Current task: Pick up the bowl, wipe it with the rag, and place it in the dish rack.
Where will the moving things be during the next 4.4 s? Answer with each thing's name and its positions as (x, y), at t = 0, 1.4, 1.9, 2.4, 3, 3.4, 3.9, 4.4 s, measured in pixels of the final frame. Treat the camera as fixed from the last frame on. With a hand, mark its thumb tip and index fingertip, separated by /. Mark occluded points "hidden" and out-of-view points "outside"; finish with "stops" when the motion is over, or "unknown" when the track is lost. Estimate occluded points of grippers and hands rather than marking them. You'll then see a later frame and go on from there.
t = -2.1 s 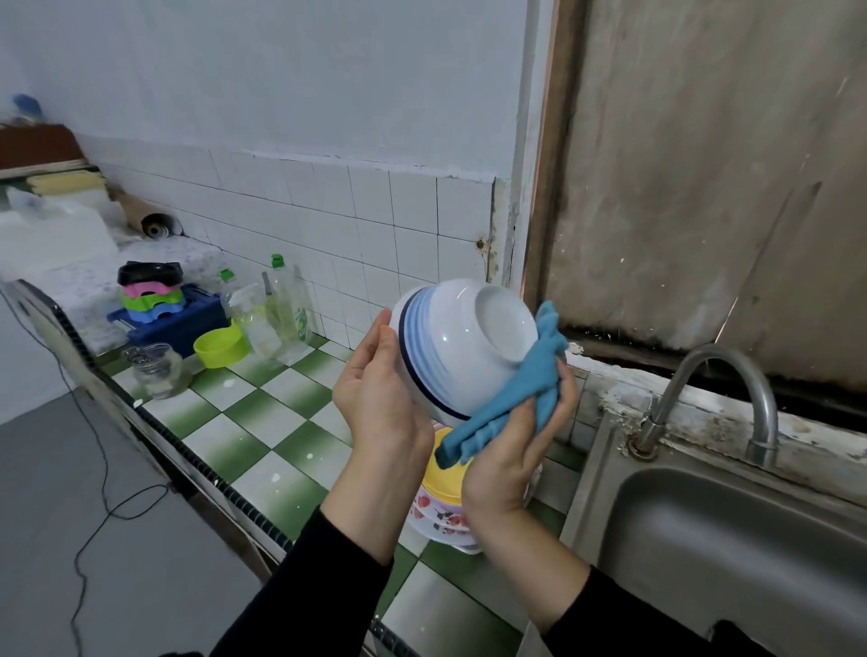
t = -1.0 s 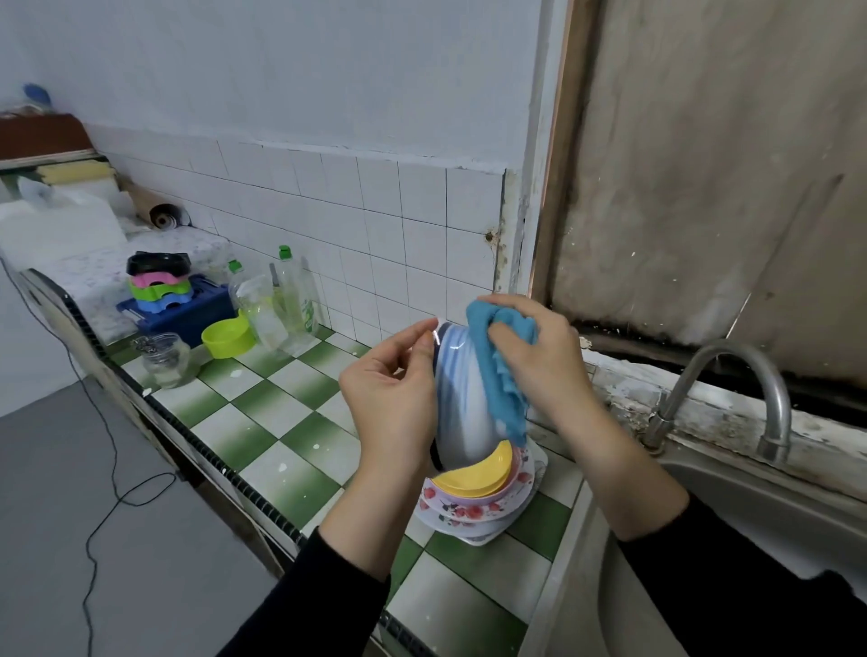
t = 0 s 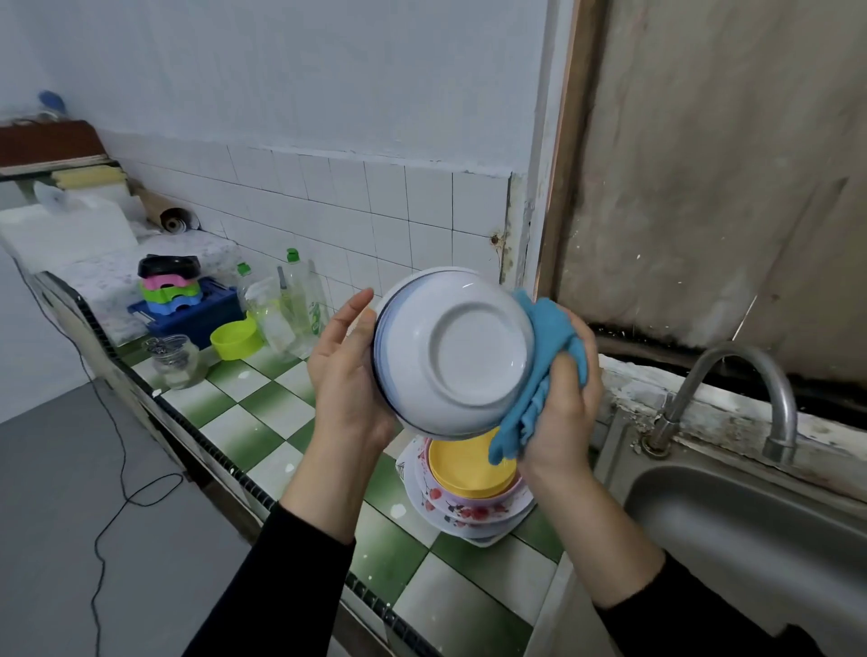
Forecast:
white bowl with blue stripes: (454, 352) (419, 399) (422, 410) (433, 427) (427, 444) (448, 455) (462, 445) (431, 439)
blue rag: (542, 368) (415, 431) (421, 448) (441, 468) (453, 446) (418, 430) (467, 431) (454, 483)
left hand: (372, 312)/(372, 294) (364, 341)/(400, 334) (372, 355)/(407, 351) (383, 381)/(414, 365) (372, 387)/(393, 372) (390, 393)/(414, 374) (391, 368)/(428, 366) (368, 369)/(403, 364)
right hand: (544, 346)/(545, 314) (419, 453)/(378, 414) (425, 469)/(393, 436) (438, 493)/(402, 466) (459, 459)/(427, 435) (405, 434)/(420, 402) (483, 421)/(433, 429) (470, 480)/(412, 477)

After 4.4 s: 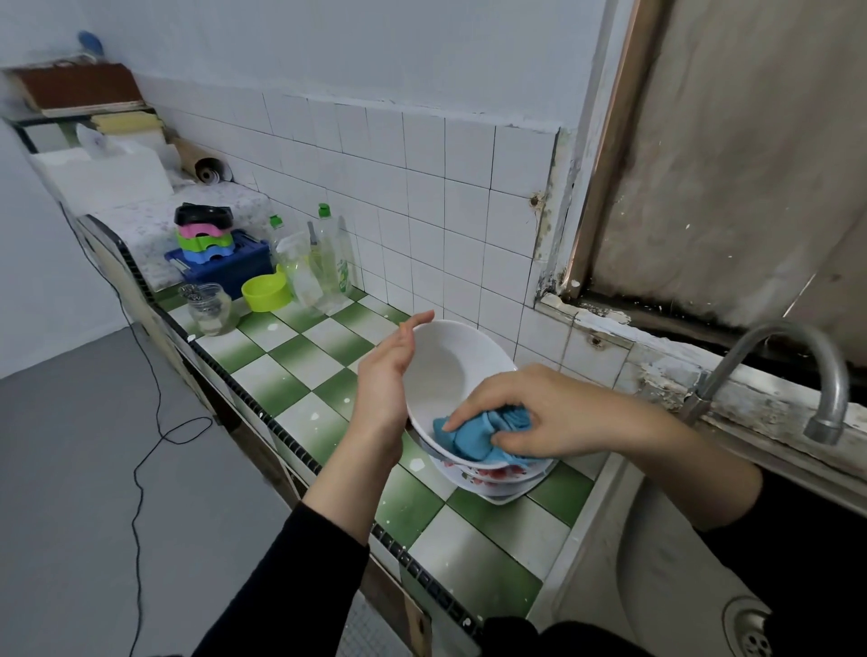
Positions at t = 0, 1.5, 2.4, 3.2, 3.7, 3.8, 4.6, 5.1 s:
white bowl with blue stripes: (463, 390) (472, 380) (472, 386) (473, 383) (455, 371) (444, 381) (489, 411) (808, 623)
blue rag: (484, 433) (451, 411) (502, 370) (582, 301) (502, 358) (474, 360) (550, 448) outside
left hand: (405, 318)/(439, 315) (413, 312)/(445, 307) (408, 296)/(442, 301) (441, 341)/(437, 313) (442, 331)/(431, 303) (441, 331)/(430, 304) (456, 339)/(445, 324) (726, 489)/(705, 469)
right hand: (499, 433)/(443, 424) (466, 418)/(416, 395) (487, 423)/(461, 360) (571, 297)/(598, 239) (477, 322)/(474, 296) (446, 347)/(451, 303) (557, 442)/(548, 402) outside

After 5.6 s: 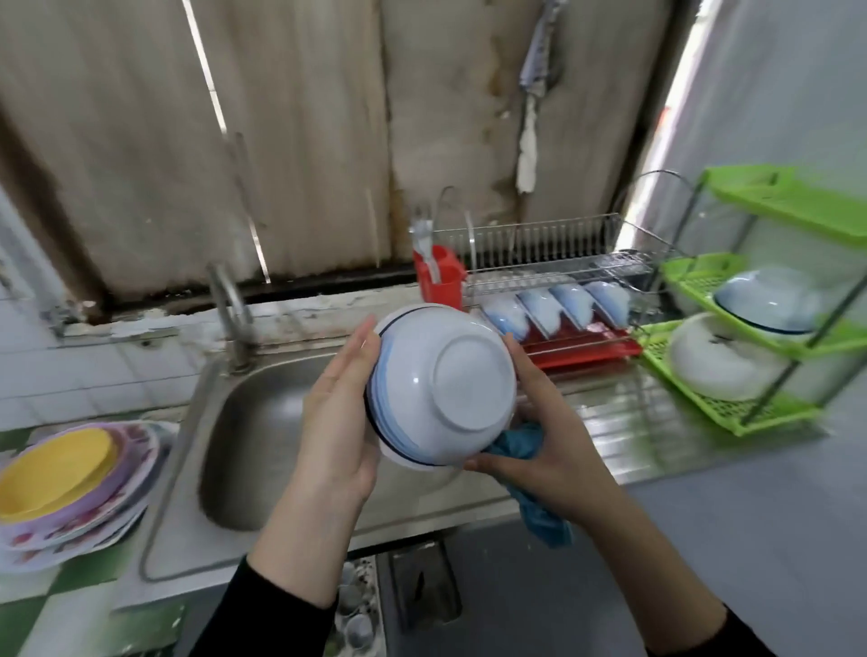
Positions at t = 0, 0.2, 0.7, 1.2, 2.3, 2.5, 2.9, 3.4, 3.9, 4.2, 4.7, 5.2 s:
white bowl with blue stripes: (440, 385) (532, 355) (670, 299) (761, 284) (772, 286) (773, 290) (773, 290) hidden hidden hidden hidden hidden
blue rag: (531, 477) (605, 457) (709, 385) (742, 359) (731, 356) (731, 353) (671, 414) (426, 474) (180, 490) (102, 479) (102, 488) (130, 478)
yellow plastic bowl: (54, 471) (54, 471) (54, 471) (54, 471) (54, 471) (54, 471) (54, 471) (54, 471) (54, 471) (54, 471) (54, 471) (34, 464)
left hand: (381, 337)/(380, 318) (515, 330)/(491, 291) (664, 353)/(650, 248) (718, 321)/(760, 254) (732, 306)/(747, 265) (721, 305)/(728, 273) (604, 368)/(601, 337) (333, 445)/(331, 403) (91, 490)/(99, 450) (49, 498)/(64, 464) (65, 498)/(78, 466) (68, 500)/(69, 475)
right hand: (460, 459)/(501, 336) (541, 425)/(590, 321) (656, 347)/(729, 280) (725, 306)/(827, 279) (745, 304)/(806, 295) (722, 313)/(778, 298) (647, 374)/(684, 348) (399, 434)/(421, 395) (131, 460)/(160, 418) (61, 450)/(94, 413) (62, 467)/(73, 434) (92, 470)/(78, 459)

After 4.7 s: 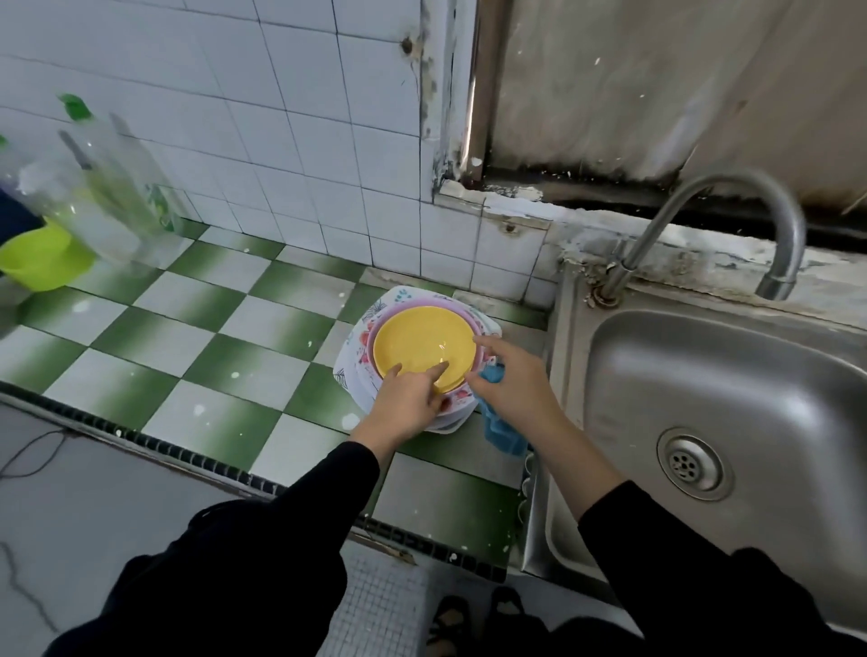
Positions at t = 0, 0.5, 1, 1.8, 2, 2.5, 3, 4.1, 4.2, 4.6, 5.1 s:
blue rag: (497, 413) (502, 399) (491, 381) (499, 389) (502, 389) (499, 375) (510, 362) (564, 283) (601, 279) (627, 289) (646, 306)
yellow plastic bowl: (424, 345) (424, 348) (428, 349) (431, 351) (435, 351) (433, 349) (440, 329) (507, 334) (523, 313) (490, 266) (492, 246)
left hand: (441, 390)/(446, 356) (445, 395)/(442, 365) (427, 390)/(431, 386) (437, 382)/(436, 370) (435, 383)/(443, 364) (444, 369)/(453, 331) (431, 327)/(413, 286) (534, 290)/(515, 228) (529, 280)/(518, 218) (477, 250)/(455, 200) (453, 241)/(446, 194)
right hand: (466, 372)/(471, 335) (469, 375)/(455, 354) (463, 373)/(452, 362) (463, 374)/(458, 363) (461, 377)/(463, 363) (458, 370)/(452, 328) (514, 323)/(509, 324) (543, 283)/(541, 219) (609, 216)/(608, 170) (655, 261)/(645, 187) (645, 252)/(673, 182)

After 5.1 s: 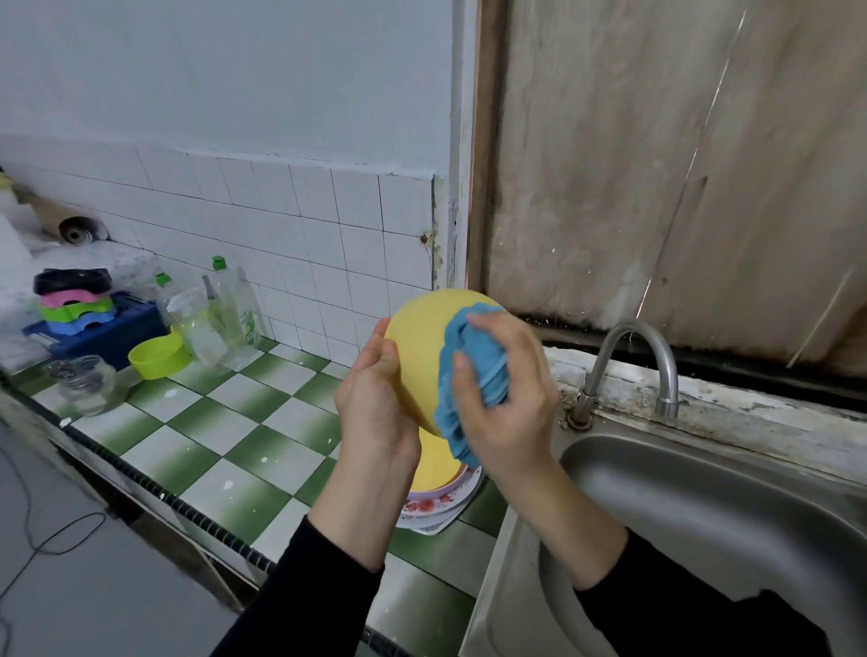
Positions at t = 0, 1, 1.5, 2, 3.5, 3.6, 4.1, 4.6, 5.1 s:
blue rag: (470, 377) (521, 361) (486, 359) (514, 394) (493, 379) (501, 364) (498, 387) (438, 386) (396, 424)
yellow plastic bowl: (436, 355) (460, 392) (449, 375) (457, 342) (428, 370) (428, 369) (441, 376) (458, 411) (428, 392)
left hand: (395, 344)/(395, 320) (438, 369)/(438, 339) (415, 341)/(414, 313) (392, 344)/(399, 325) (383, 353)/(383, 334) (385, 349)/(386, 336) (396, 326)/(399, 323) (407, 362)/(418, 335) (359, 337)/(385, 314)
right hand: (466, 349)/(475, 317) (508, 321)/(514, 311) (470, 337)/(479, 306) (502, 392)/(528, 365) (487, 357)/(492, 328) (499, 334)/(499, 313) (491, 373)/(488, 357) (440, 357)/(431, 351) (370, 422)/(363, 376)

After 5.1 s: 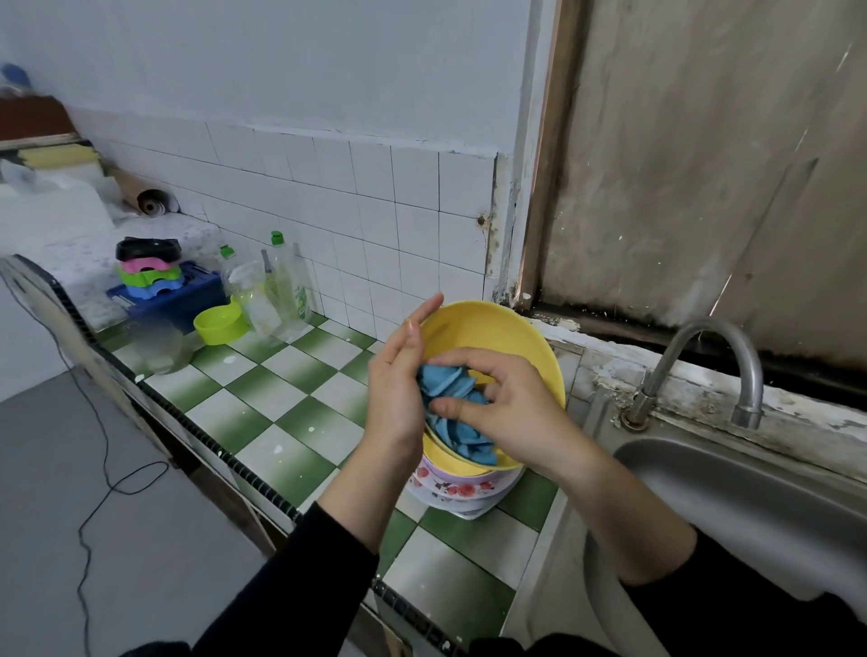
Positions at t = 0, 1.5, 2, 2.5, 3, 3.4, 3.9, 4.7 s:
blue rag: (454, 409) (439, 398) (431, 409) (451, 407) (445, 394) (450, 385) (441, 400) (502, 362)
yellow plastic bowl: (488, 379) (481, 396) (470, 391) (475, 401) (479, 390) (474, 382) (462, 367) (487, 386)
left hand: (421, 317)/(448, 296) (413, 335)/(436, 310) (397, 327)/(421, 301) (409, 326)/(436, 310) (408, 314)/(433, 298) (410, 306)/(436, 295) (400, 300)/(426, 288) (436, 328)/(447, 304)
right hand: (427, 404)/(424, 358) (409, 388)/(414, 351) (398, 412)/(397, 384) (427, 401)/(412, 359) (419, 414)/(409, 367) (423, 399)/(414, 352) (423, 416)/(407, 375) (501, 371)/(487, 352)

